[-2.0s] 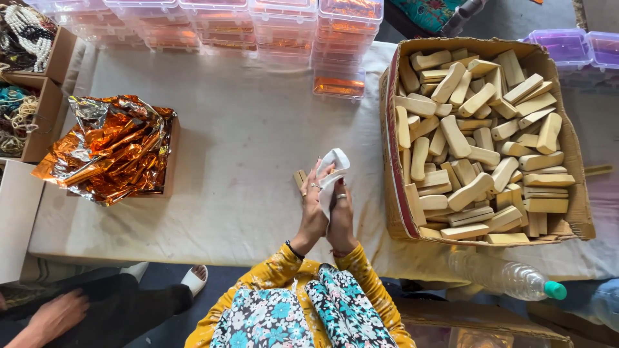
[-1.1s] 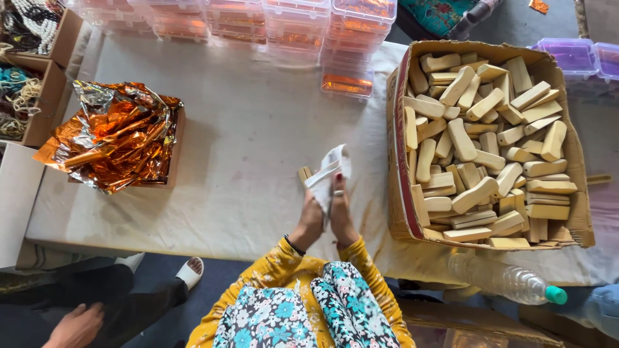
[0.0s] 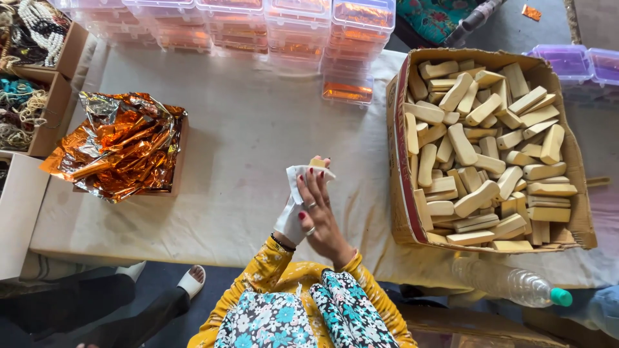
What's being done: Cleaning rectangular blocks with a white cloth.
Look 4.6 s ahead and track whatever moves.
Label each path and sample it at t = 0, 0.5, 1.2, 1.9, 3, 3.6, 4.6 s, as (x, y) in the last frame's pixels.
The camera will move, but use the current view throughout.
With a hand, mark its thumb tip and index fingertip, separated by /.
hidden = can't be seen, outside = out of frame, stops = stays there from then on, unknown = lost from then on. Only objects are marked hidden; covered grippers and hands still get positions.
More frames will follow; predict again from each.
white cloth: (300, 196) (329, 181) (353, 190) (350, 199) (331, 205) (345, 185) (334, 193)
rectangular wooden block: (318, 164) hidden hidden (336, 196) (325, 187) (333, 187) (331, 181)
left hand: (307, 183)/(318, 160) (317, 180)/(327, 164) (352, 215)/(348, 178) (349, 219)/(339, 170) (332, 210)/(322, 162) (338, 212)/(326, 166) (345, 218)/(334, 171)
right hand: (303, 207)/(303, 174) (331, 190)/(335, 169) (357, 187)/(332, 174) (336, 203)/(335, 178) (339, 200)/(324, 191) (346, 187)/(327, 174) (339, 197)/(324, 187)

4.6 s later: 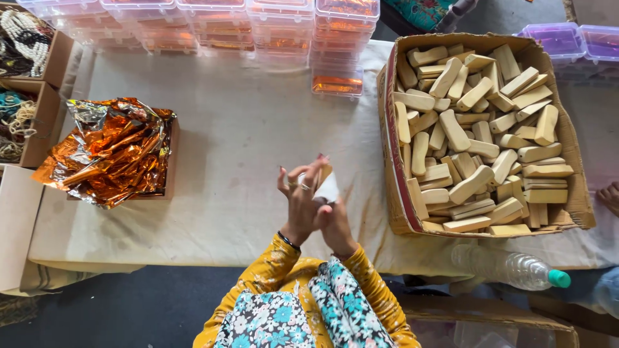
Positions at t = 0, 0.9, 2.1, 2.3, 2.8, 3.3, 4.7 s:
white cloth: (328, 189) (332, 190) (349, 192) (346, 188) (314, 192) (327, 206) (335, 179)
rectangular wooden block: (324, 177) (328, 175) (352, 199) (354, 186) (318, 174) (316, 185) hidden
left hand: (337, 211)/(325, 166) (340, 213)/(326, 166) (334, 202)/(316, 170) (342, 205)/(323, 171) (313, 193)/(294, 151) (312, 175)/(309, 164) (325, 189)/(326, 171)
right hand: (333, 193)/(319, 183) (332, 195)/(317, 182) (369, 184)/(347, 189) (369, 180)/(342, 178) (323, 198)/(312, 181) (338, 189)/(320, 192) (343, 186)/(327, 177)

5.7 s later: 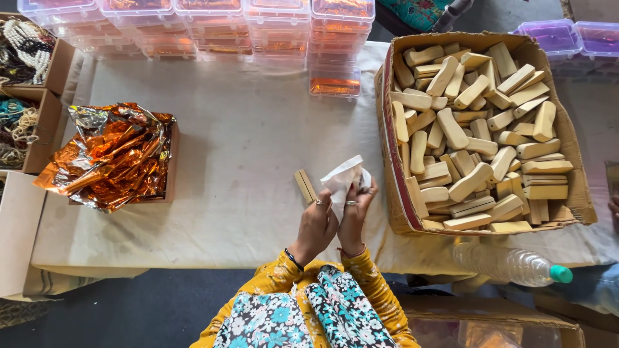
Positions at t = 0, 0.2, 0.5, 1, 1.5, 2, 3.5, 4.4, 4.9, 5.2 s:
white cloth: (343, 180) (332, 180) (325, 173) (319, 176) (325, 176) (333, 173) (306, 170) (343, 177) (347, 186) (324, 206)
rectangular wooden block: hidden (336, 167) hidden hidden hidden hidden hidden (358, 208) (304, 185) (289, 170)
left hand: (329, 208)/(330, 192) (329, 206)/(324, 184) (333, 205)/(328, 186) (332, 195)/(335, 191) (329, 198)/(331, 195) (337, 201)/(336, 196) (308, 187)/(313, 189) (351, 219)/(352, 199) (320, 195)/(318, 189) (312, 180)/(304, 177)
right hand: (353, 187)/(362, 176) (347, 189)/(338, 179) (344, 189)/(325, 183) (339, 194)/(328, 194) (339, 188)/(322, 186) (347, 188)/(320, 178) (341, 189)/(343, 173) (380, 180)/(364, 173) (396, 184)/(357, 167) (370, 177)/(323, 177)

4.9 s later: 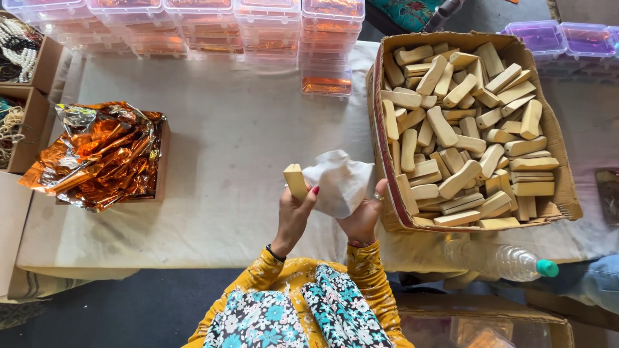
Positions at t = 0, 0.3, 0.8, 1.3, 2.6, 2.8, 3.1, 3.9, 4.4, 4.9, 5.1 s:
white cloth: (339, 184) (316, 203) (307, 183) (316, 189) (318, 171) (314, 168) (319, 167) (317, 172) (314, 185) (316, 176) (314, 198)
rectangular wooden block: (296, 183) (281, 167) (257, 166) (259, 178) hidden hidden hidden (311, 183) (304, 175) (319, 181) (316, 183)
left hand: (311, 192)/(309, 187) (304, 178)/(296, 175) (280, 172)/(271, 174) (287, 182)/(279, 182) (293, 190)/(314, 174) (293, 190)/(309, 185) (298, 187)/(304, 171) (313, 188)/(312, 172) (299, 181)/(300, 168) (317, 194)/(313, 174) (309, 181)/(310, 170)
right hand: (387, 181)/(348, 165) (361, 175)/(315, 175) (329, 190)/(328, 176) (338, 193)/(339, 191) (310, 188)/(332, 159) (310, 191)/(322, 164) (315, 184)/(323, 166) (322, 191)/(311, 187) (324, 187)/(313, 179) (322, 190)/(316, 178) (315, 191)/(304, 184)

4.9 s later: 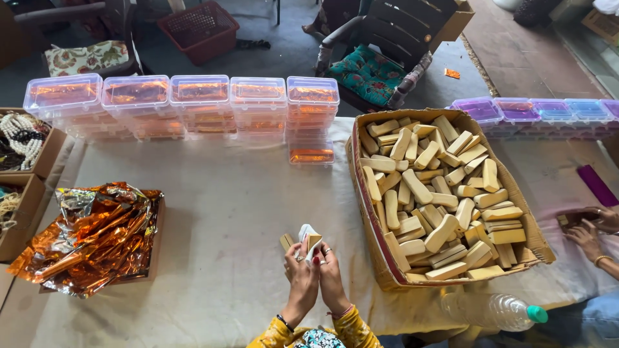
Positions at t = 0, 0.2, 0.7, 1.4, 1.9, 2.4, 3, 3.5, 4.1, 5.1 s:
white cloth: (309, 240) (309, 262) (304, 277) (315, 240) (307, 238) (299, 242) (309, 253) (305, 248) (292, 265) (301, 260)
rectangular wooden block: (312, 245) (309, 247) (301, 251) (318, 268) hidden hidden hidden (293, 263) hidden (292, 266)
left hand: (312, 257)/(306, 238) (303, 245)/(303, 234) (293, 235)/(297, 229) (325, 267)/(316, 256) (288, 232)/(315, 236) (274, 231)/(313, 231) (278, 235)/(322, 235) (274, 238)/(311, 234) (269, 238)/(306, 226) (270, 238)/(307, 237)
right hand: (315, 253)/(309, 242) (309, 255)/(298, 249) (315, 257)/(301, 256) (333, 242)/(324, 241) (308, 258)/(302, 246) (293, 267)/(287, 250) (305, 257)/(298, 243) (310, 249)/(304, 231) (292, 266)/(281, 247) (306, 253)/(295, 241)

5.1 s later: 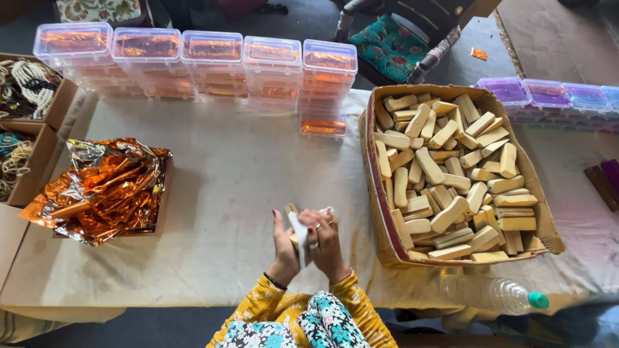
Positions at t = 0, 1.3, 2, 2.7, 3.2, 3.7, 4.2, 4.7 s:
white cloth: (304, 234) (309, 232) (308, 209) (309, 203) (303, 206) (310, 212) (311, 205) (324, 198)
left hand: (274, 211)/(310, 213) (272, 215)/(312, 217) (288, 210)/(306, 190) (305, 227)/(310, 191) (294, 221)/(309, 187) (301, 213)/(309, 189) (309, 219)/(314, 198) (311, 220)/(316, 204)
right hand: (309, 228)/(299, 215) (317, 228)/(308, 224) (313, 227)/(318, 194) (314, 227)/(324, 194) (317, 230)/(323, 198) (318, 230)/(322, 200) (326, 221)/(332, 190) (324, 217)/(344, 187)

